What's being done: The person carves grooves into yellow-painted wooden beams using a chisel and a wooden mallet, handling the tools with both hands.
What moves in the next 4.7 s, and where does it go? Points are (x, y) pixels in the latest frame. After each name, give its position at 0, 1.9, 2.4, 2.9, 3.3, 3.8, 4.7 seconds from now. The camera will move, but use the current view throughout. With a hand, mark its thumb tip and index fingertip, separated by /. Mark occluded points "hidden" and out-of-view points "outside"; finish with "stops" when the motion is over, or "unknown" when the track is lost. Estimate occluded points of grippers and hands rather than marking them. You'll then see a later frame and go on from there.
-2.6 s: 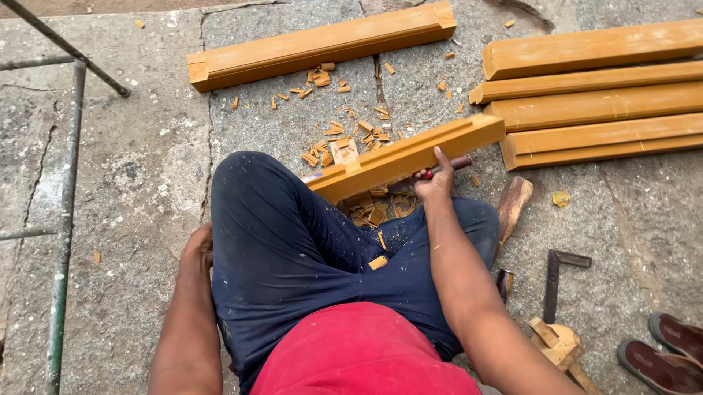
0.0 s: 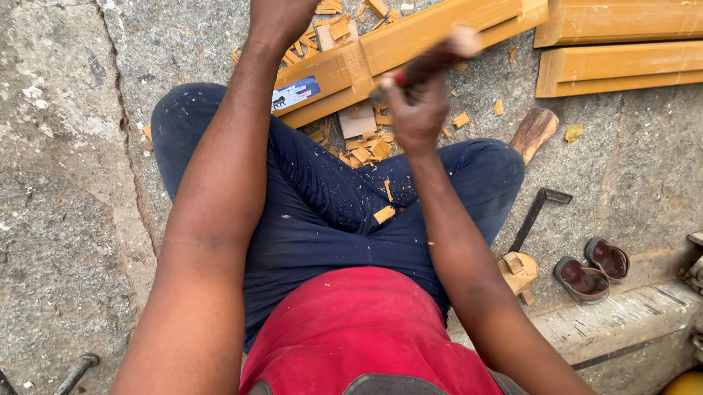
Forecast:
narrow chisel with red handle: (412, 71) (442, 128) stops
wide chisel with teal blade and metal-ringed handle: hidden (529, 245) hidden hidden hidden hidden (385, 84)
wooden club mallet: (528, 140) (528, 140) (528, 140) (528, 140) (528, 140) (558, 183) (496, 209)
right hand: (390, 82)/(406, 69) (517, 241)/(526, 239) (467, 164)/(491, 131) (496, 222)/(488, 216) (505, 210)/(494, 202) (533, 214)/(534, 207) (490, 231)/(490, 192)

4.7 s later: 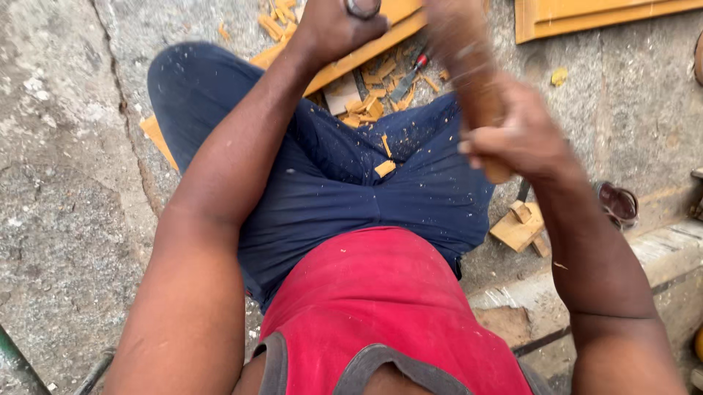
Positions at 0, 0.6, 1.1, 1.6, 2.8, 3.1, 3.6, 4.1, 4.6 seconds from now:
wide chisel with teal blade and metal-ringed handle: (361, 7) outside outside outside (371, 3) (369, 8) (374, 12) hidden hidden
wooden club mallet: (472, 77) (455, 81) (581, 99) (613, 98) (487, 117) (481, 114) (482, 112) (483, 114) (646, 164)
left hand: (383, 27)/(366, 20) (384, 3)/(361, 1) (393, 19)/(376, 5) (394, 14)/outside (401, 17)/(387, 8) (400, 18)/(385, 17) (403, 19)/(389, 22) unknown
right hand: (472, 134)/(470, 95) (450, 167)/(451, 131) (515, 184)/(526, 144) (485, 131)/(503, 84) (471, 185)/(473, 168) (471, 185)/(471, 167) (472, 183)/(472, 165) (474, 185)/(474, 167) (613, 164)/(632, 121)

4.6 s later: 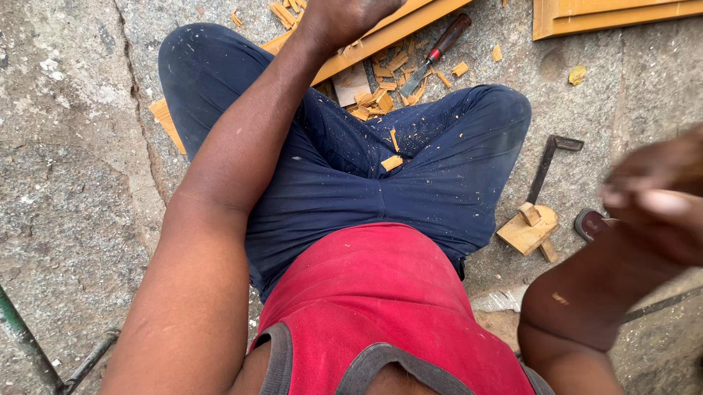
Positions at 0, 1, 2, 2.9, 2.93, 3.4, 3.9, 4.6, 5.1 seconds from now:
wide chisel with teal blade and metal-ringed handle: hidden hidden (381, 57) (368, 52) (368, 52) (364, 43) (400, 14) outside (349, 2)
wooden club mallet: (659, 167) (404, 42) (501, 85) (500, 83) (501, 84) (498, 82) (640, 120) outside (425, 0)
left hand: (392, 3)/(398, 2) (393, 7)/outside (419, 80)/(417, 66) (411, 73)/(410, 49) (409, 72)/(408, 47) (409, 60)/(409, 30) (428, 22)/outside outside (376, 10)/outside
right hand: (624, 166)/(646, 122) (448, 148)/(447, 102) (500, 154)/(494, 146) (504, 153)/(495, 146) (504, 153)/(495, 147) (499, 154)/(492, 147) (518, 154)/(529, 131) (406, 129)/(417, 88) (439, 141)/(450, 109)

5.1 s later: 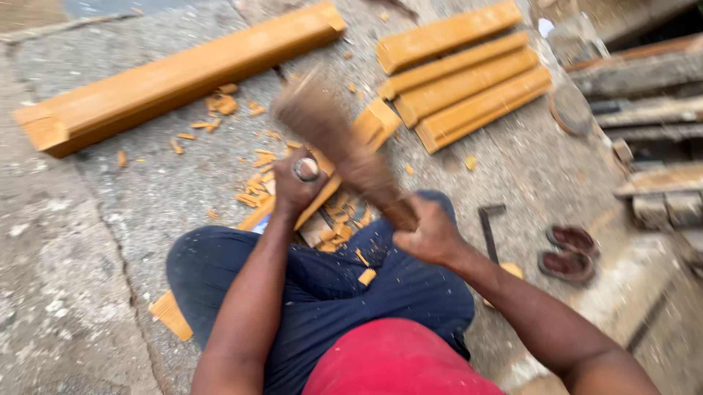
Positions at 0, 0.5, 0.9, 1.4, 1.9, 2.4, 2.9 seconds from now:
wide chisel with teal blade and metal-ringed handle: (305, 170) (310, 168) (313, 167) (293, 165) (291, 141) (304, 152) (304, 165)
wooden club mallet: (351, 156) (341, 177) (411, 179) (406, 184) (419, 185) (422, 183) (451, 142)
left hand: (324, 169)/(313, 163) (334, 168)/(325, 161) (333, 168)/(320, 168) (322, 166)/(311, 158) (319, 141)/(305, 140) (330, 156)/(315, 157) (324, 171)/(308, 169)
right hand: (399, 234)/(396, 210) (399, 237)/(389, 203) (430, 228)/(428, 217) (424, 224)/(424, 223) (438, 228)/(434, 227) (444, 229)/(437, 225) (446, 213)/(436, 195)

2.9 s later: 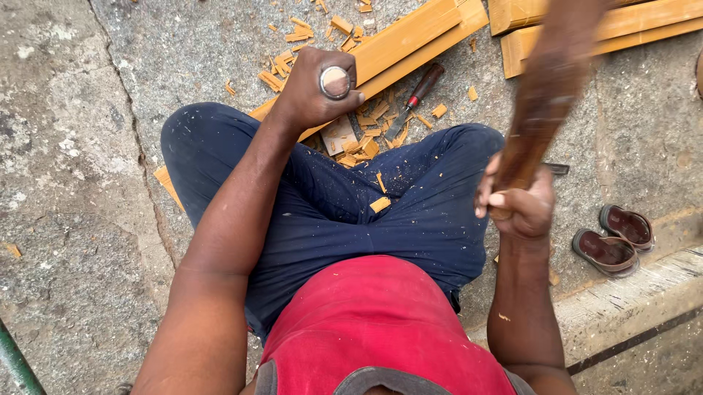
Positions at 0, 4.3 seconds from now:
wooden club mallet: (544, 99) (465, 137)
left hand: (359, 96)/(339, 88) (395, 48)/(377, 52)
right hand: (497, 191)/(492, 164) (468, 182)/(460, 161)

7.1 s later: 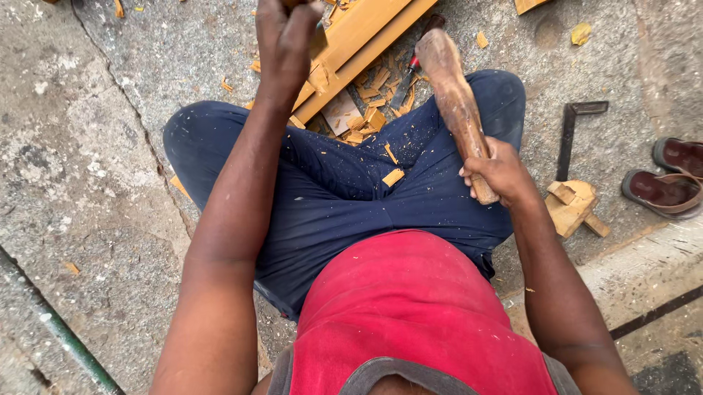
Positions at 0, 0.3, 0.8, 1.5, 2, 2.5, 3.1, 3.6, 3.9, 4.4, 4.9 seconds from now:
yellow notched wooden beam with blue sticker: (327, 72) (327, 72) (327, 72) (327, 72) (327, 72) (329, 46) (337, 50) (341, 43) stops
wide chisel with teal blade and metal-ringed handle: (308, 16) (300, 18) (278, 17) (279, 10) (285, 11) (234, 23) (294, 48) (286, 41) (290, 37) (308, 29) hidden
wooden club mallet: (458, 113) (411, 160) (391, 157) (391, 157) (391, 157) (391, 157) (391, 157) (381, 137) (433, 108) (328, 88) (338, 34)
left hand: (325, 4)/(313, 6) outside/(308, 3) outside/(292, 13) (309, 4)/(288, 4) (315, 8)/(289, 4) (267, 0)/(256, 14) (331, 36)/(319, 45) (324, 34)/(314, 40) (329, 24)/(317, 33) (338, 28)/(326, 30) (342, 31)/(328, 37)
right hand: (465, 167)/(464, 151) (423, 190)/(418, 178) (359, 101)/(356, 69) (344, 77)/(319, 42) (350, 98)/(331, 73) (370, 9)/outside (373, 52)/(332, 15) (382, 178)/(394, 120) (434, 130)/(431, 90) (406, 139)/(386, 87) (408, 128)/(407, 78)

